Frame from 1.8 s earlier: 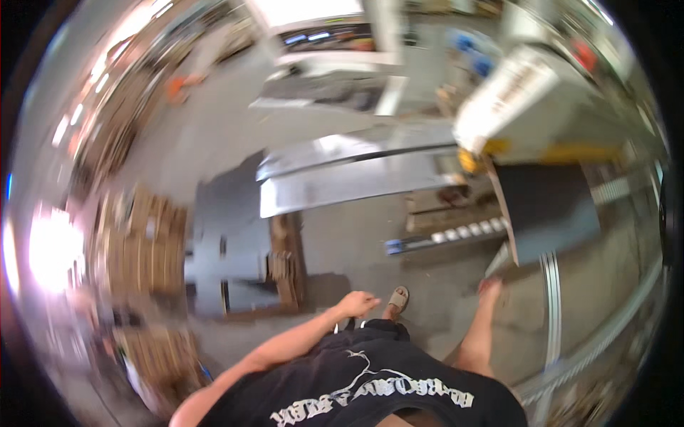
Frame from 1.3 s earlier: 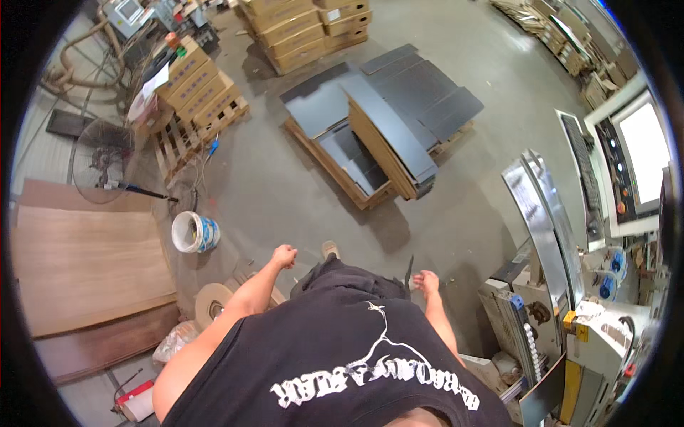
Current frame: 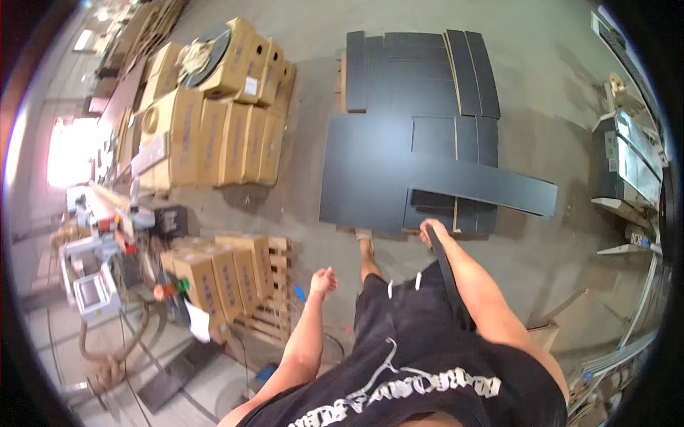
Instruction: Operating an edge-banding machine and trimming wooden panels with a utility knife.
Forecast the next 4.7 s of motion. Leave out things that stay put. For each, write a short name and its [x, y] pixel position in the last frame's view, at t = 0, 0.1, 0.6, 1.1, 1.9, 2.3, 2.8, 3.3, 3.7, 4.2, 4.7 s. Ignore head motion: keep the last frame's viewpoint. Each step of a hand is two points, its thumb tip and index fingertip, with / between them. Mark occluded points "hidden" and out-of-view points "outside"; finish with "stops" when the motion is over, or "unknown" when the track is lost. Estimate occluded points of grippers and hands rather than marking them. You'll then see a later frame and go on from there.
dark grey wooden panel: [367, 171] [367, 171] [361, 173] [349, 173] [458, 177] [561, 274] [618, 256] [635, 231] [632, 219] [632, 214] [642, 221]
left hand: [330, 267]/[333, 274] [327, 258]/[329, 265] [322, 190]/[321, 198] [301, 176]/[302, 188] [298, 331]/[325, 282] [429, 233]/[440, 206] [553, 237]/[553, 233] [594, 242]/[594, 238] [597, 252]/[593, 254] [600, 224]/[595, 228] [618, 224]/[610, 232]
right hand: [424, 225]/[420, 226] [423, 231]/[420, 232] [396, 225]/[411, 225] [385, 225]/[386, 227] [458, 377]/[474, 342] [558, 381]/[574, 352] [617, 326]/[622, 310] [638, 282]/[641, 267] [617, 262]/[611, 263] [619, 256]/[612, 259] [629, 258]/[620, 261]

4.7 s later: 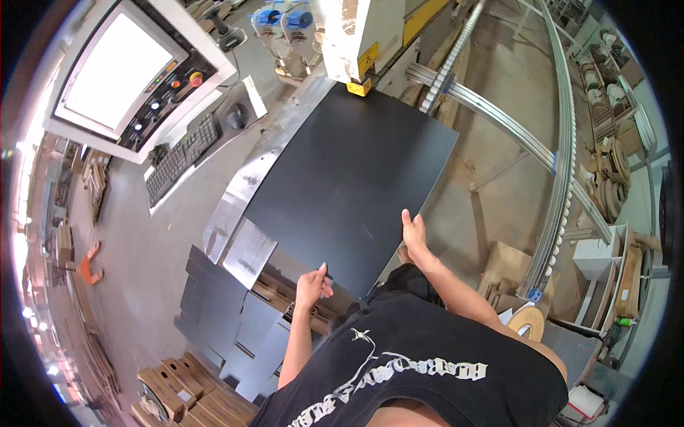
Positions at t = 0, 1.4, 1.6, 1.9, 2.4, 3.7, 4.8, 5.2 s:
dark grey wooden panel: [351, 184] [421, 87] [438, 76] [438, 76] hidden hidden hidden hidden
left hand: [323, 266]/[327, 284] [393, 265]/[389, 270] [404, 327]/[409, 330] [408, 342]/[411, 338] [431, 375]/[432, 369] outside outside outside
right hand: [404, 211]/[413, 215] [468, 98]/[463, 107] [469, 127]/[460, 139] [420, 232]/[423, 233] [368, 264]/[370, 263] [290, 421]/[292, 416] outside outside

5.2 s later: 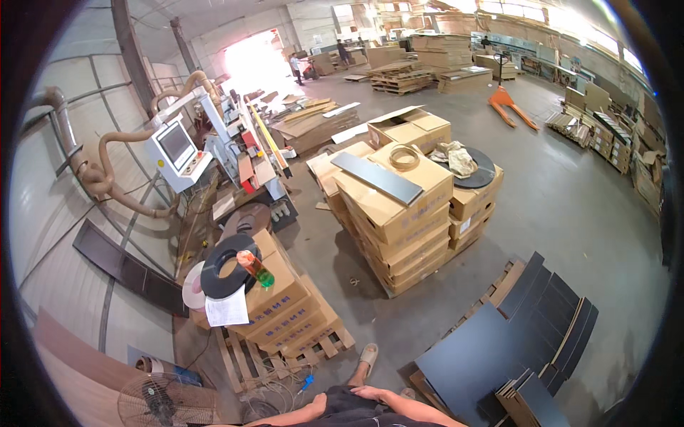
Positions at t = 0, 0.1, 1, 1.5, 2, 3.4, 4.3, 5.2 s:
left hand: [335, 398]/[335, 396] [337, 390]/[337, 388] [326, 351]/[326, 350] [344, 342]/[349, 340] [352, 354]/[355, 353] [403, 310]/[403, 314] [401, 301]/[400, 305] [434, 290]/[433, 290]
right hand: [354, 394]/[347, 393] [355, 389]/[349, 388] [389, 369]/[388, 368] [412, 383]/[411, 380] [414, 408]/[412, 408] [376, 402]/[378, 401] [398, 317]/[401, 317] [396, 351]/[401, 351]

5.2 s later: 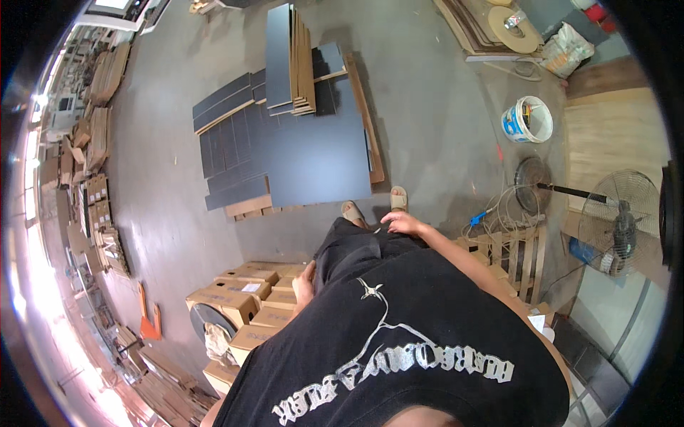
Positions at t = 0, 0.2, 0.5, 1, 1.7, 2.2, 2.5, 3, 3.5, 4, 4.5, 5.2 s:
dark grey wooden panel: [317, 160] [317, 160] [317, 160] [317, 160] [317, 160] [317, 160] [317, 160] [319, 165] [339, 153] [342, 154] [343, 157] [345, 160]
red and black utility knife: hidden hidden hidden hidden hidden [269, 262] [327, 219] [401, 206] [407, 176] [403, 166] [395, 167] [394, 170]
left hand: [314, 270]/[314, 270] [305, 273]/[306, 271] [319, 261]/[319, 257] [329, 259]/[331, 256] [331, 251]/[333, 245] [259, 268]/[260, 262] [319, 212]/[319, 209] [339, 190]/[345, 200] [366, 171]/[367, 183] [380, 170]/[374, 149] unknown
right hand: [385, 227]/[379, 223] [387, 221]/[382, 219] [369, 233]/[368, 232] [379, 231]/[380, 229] [378, 230]/[379, 229] [378, 226]/[377, 223] [337, 227]/[332, 206] [401, 208]/[401, 204] [409, 177]/[410, 186] [402, 169]/[405, 164] [396, 173]/[399, 165] [397, 178]/[398, 167]

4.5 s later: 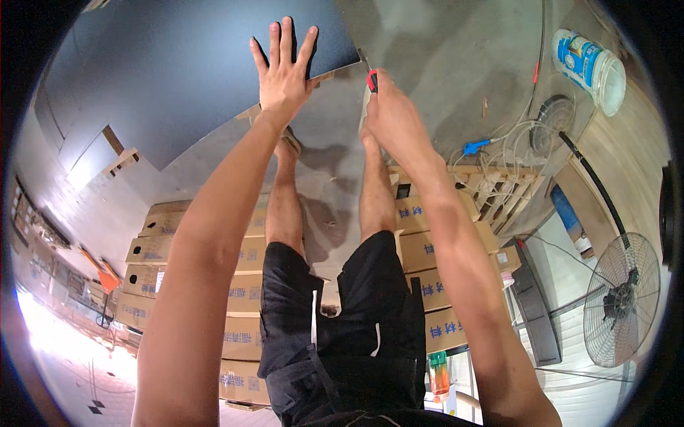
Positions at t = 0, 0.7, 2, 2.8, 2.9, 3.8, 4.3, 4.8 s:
dark grey wooden panel: [223, 59] [230, 64] [210, 53] [146, 192] [135, 246] [171, 80] [248, 25] [248, 30]
red and black utility knife: [373, 82] [369, 84] [380, 64] [334, 250] [359, 248] [448, 218] [448, 138] [422, 70]
right hand: [375, 101]/[385, 76] [374, 107]/[380, 78] [364, 63]/[364, 60] [324, 245]/[323, 237] [347, 242]/[347, 234] [451, 200]/[446, 189] [440, 141]/[445, 116] [421, 77]/[425, 55]

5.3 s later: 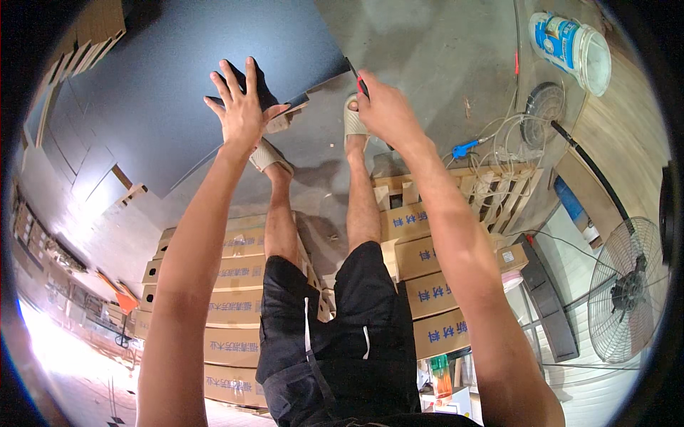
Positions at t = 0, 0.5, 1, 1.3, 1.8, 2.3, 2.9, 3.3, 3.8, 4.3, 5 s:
dark grey wooden panel: hidden hidden hidden [211, 77] [190, 84] [190, 84] [181, 90] [197, 195] hidden hidden hidden
red and black utility knife: [362, 86] [360, 86] [366, 111] [373, 115] [310, 199] [220, 241] [254, 357] hidden hidden hidden hidden
right hand: [362, 97]/[364, 80] [359, 95]/[363, 75] [365, 117]/[369, 104] [368, 117]/[368, 117] [301, 210]/[304, 161] [328, 82]/[335, 78] [325, 116]/[320, 108] [386, 262]/[382, 231] [627, 316]/[638, 286] unknown

